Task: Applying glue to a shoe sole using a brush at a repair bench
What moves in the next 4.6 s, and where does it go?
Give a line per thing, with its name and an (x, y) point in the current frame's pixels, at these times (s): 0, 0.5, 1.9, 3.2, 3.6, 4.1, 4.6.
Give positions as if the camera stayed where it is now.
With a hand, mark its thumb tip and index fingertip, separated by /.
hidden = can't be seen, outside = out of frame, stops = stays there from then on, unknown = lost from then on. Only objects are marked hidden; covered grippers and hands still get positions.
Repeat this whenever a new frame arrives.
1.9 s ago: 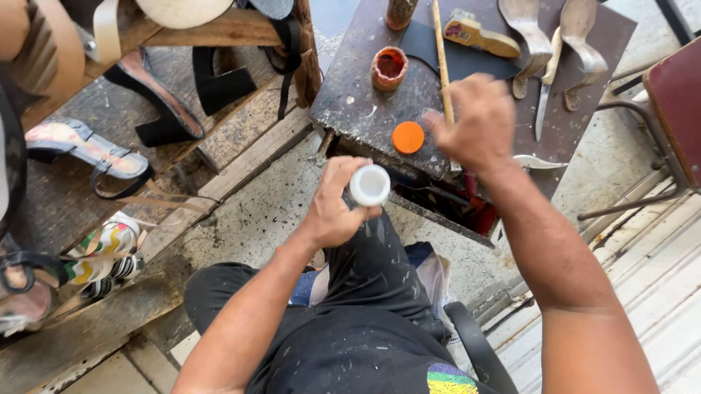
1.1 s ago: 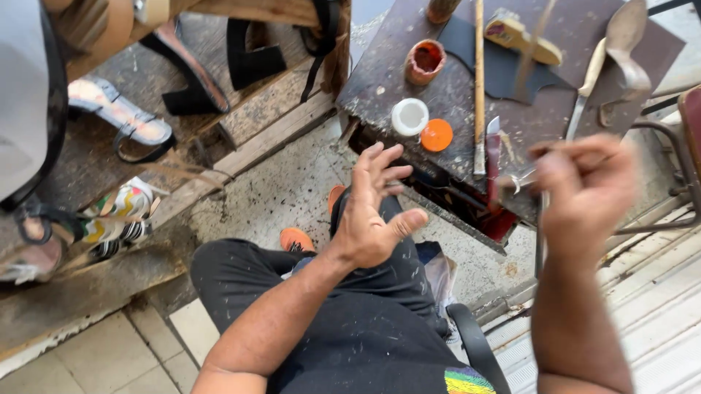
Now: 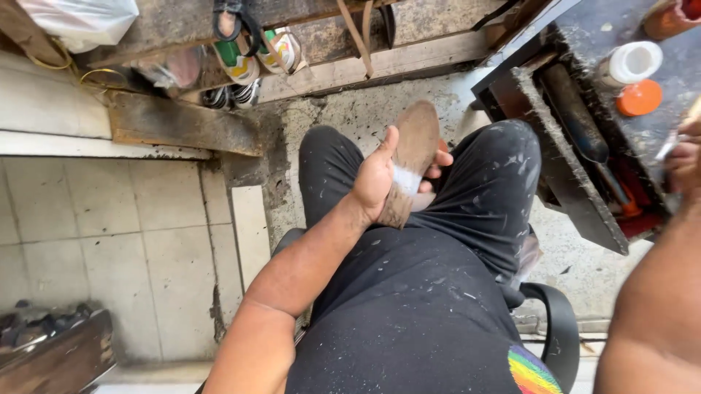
brown high-heel shoe sole: (410, 164) (405, 147) (441, 133) (463, 133) (454, 130) (441, 148) (441, 151)
long wooden-handled glue brush: outside outside (637, 104) (613, 113) (584, 137) (616, 104) (622, 93)
left hand: (393, 127)/(443, 147) (394, 138)/(396, 119) (419, 98)/(462, 107) (433, 122)/(493, 103) (424, 113)/(498, 117) (407, 117)/(473, 115) (403, 115)/(474, 124)

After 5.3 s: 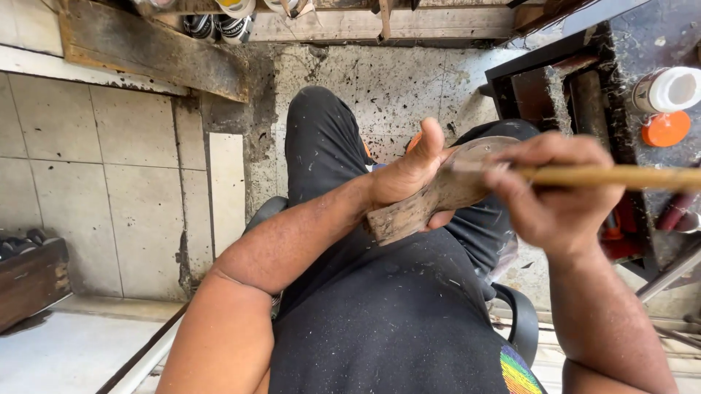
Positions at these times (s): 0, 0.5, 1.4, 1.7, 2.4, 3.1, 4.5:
brown high-heel shoe sole: (438, 194) (439, 184) (434, 191) (430, 173) (431, 168) (435, 185) (410, 196)
long wooden-handled glue brush: (592, 175) (639, 176) (657, 139) (616, 208) (607, 197) (656, 151) outside
left hand: (427, 125)/(498, 175) (424, 133)/(482, 179) (427, 144)/(481, 162) (417, 124)/(467, 177) (414, 111)/(471, 160) (419, 133)/(472, 189) (407, 213)/(421, 170)
right hand: (493, 172)/(522, 164) (546, 157)/(585, 156) (555, 122)/(587, 120) (512, 189)/(524, 195) (513, 175)/(536, 172) (561, 127)/(589, 128) outside

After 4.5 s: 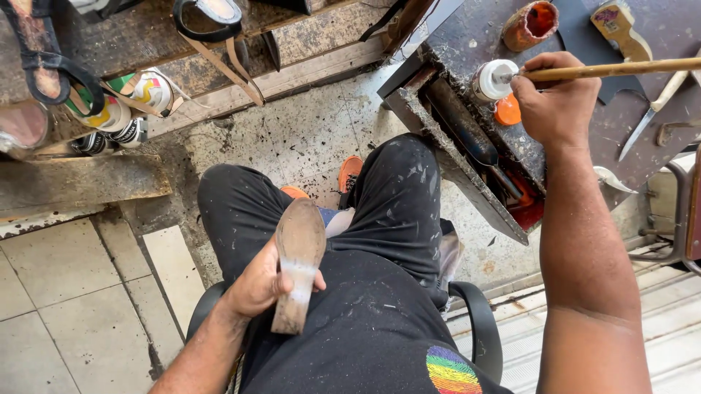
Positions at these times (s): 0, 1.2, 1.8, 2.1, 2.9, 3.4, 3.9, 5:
brown high-heel shoe sole: (298, 263) (397, 201) (404, 203) (404, 201) (400, 204) (400, 203) (400, 199) (400, 195)
long wooden-handled glue brush: (602, 70) (495, 183) (498, 175) (492, 163) (466, 211) (485, 157) (475, 174) (477, 191)
left hand: (287, 289)/(311, 227) (369, 197)/(392, 205) (376, 219)/(395, 202) (375, 218)/(395, 202) stops
right hand: (519, 74)/(526, 70) (423, 185)/(435, 181) (430, 172)/(439, 174) (425, 164)/(435, 165) (403, 212)/(416, 210) (428, 151)/(440, 153) (416, 183)/(425, 181) (413, 193)/(422, 193)

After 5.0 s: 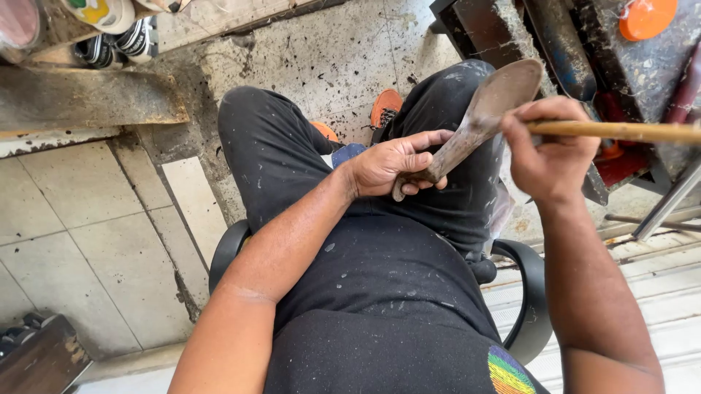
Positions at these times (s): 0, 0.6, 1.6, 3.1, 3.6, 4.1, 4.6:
brown high-heel shoe sole: (472, 131) (466, 142) (430, 68) (388, 113) (404, 143) (408, 162) (411, 169)
long wooden-handled glue brush: (597, 129) (613, 88) (493, 99) outside (671, 104) (609, 168) (619, 98)
left hand: (430, 159)/(455, 139) (431, 158)/(455, 138) (397, 43)/(451, 73) (331, 98)/(404, 68) (359, 116)/(441, 78) (365, 126)/(443, 108) (361, 181)/(450, 114)
right hand: (495, 128)/(511, 128) (509, 74)/(526, 72) (485, 138)/(507, 108) outside (669, 92)/(642, 88) (463, 130)/(483, 140) (492, 105)/(539, 84)

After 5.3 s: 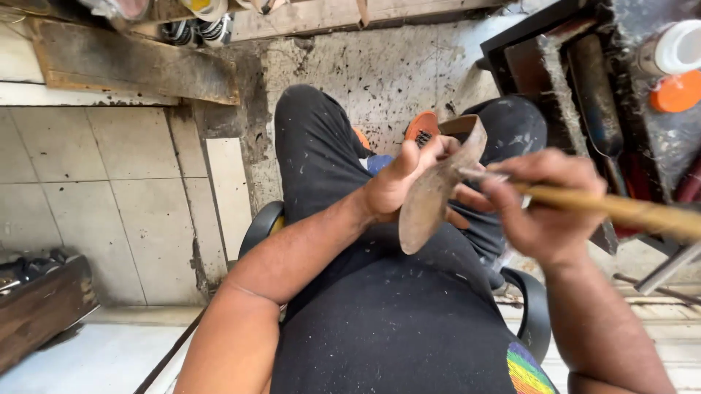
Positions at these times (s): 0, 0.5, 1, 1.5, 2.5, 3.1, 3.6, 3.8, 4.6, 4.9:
brown high-heel shoe sole: (440, 181) (460, 160) (452, 178) (462, 171) (461, 176) (443, 196) (441, 180) (451, 162) (470, 148) (489, 161)
long wooden-handled glue brush: (592, 204) (562, 266) (581, 210) (611, 175) (608, 196) (590, 223) outside outside outside (691, 194)
left hand: (407, 148)/(464, 151) (431, 174)/(485, 147) (438, 233)/(490, 159) (434, 229)/(495, 147) (418, 208)/(487, 144) (430, 181)/(481, 161) (416, 181)/(479, 129) (414, 166)/(480, 112) (467, 127)/(513, 108) (479, 136)/(532, 129)
right hand: (498, 167)/(531, 166) (445, 190)/(472, 197) (489, 166)/(517, 167) (538, 138)/(570, 149) (535, 147)/(563, 159) (481, 192)/(505, 194) outside outside outside (638, 176)/(644, 172)

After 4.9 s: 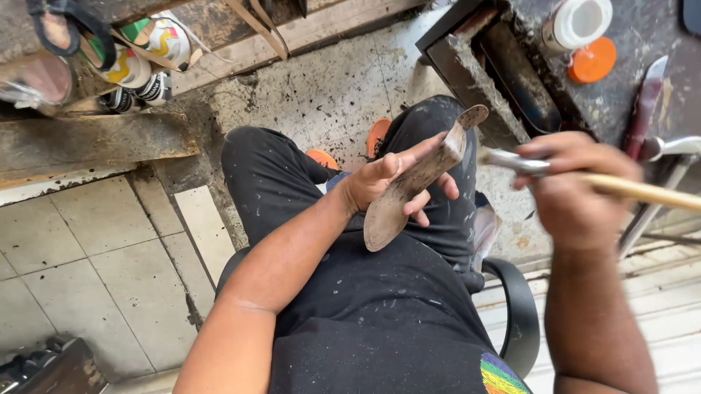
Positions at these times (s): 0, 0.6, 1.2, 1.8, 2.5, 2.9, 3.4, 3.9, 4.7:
brown high-heel shoe sole: (416, 181) (422, 205) (414, 214) (402, 212) (406, 216) (406, 224) (391, 227) (386, 230) (411, 197)
long wooden-handled glue brush: (602, 183) (574, 205) (565, 181) (575, 232) (565, 248) (565, 275) (530, 252) (517, 245) (646, 167)
left hand: (394, 164)/(453, 137) (392, 215)/(463, 158) (363, 183)/(463, 164) (338, 177)/(452, 171) (331, 177)/(450, 169) (330, 188)/(453, 179) (345, 199)/(427, 174) (335, 205)/(421, 177) (381, 158)/(461, 146)
right hand: (551, 173)/(555, 168) (479, 182)/(506, 173) (470, 172)/(497, 170) (489, 197)/(501, 211) (468, 224)/(473, 233) (476, 232)/(488, 237) (462, 240)/(476, 246) (432, 237)/(446, 239) (587, 130)/(611, 141)

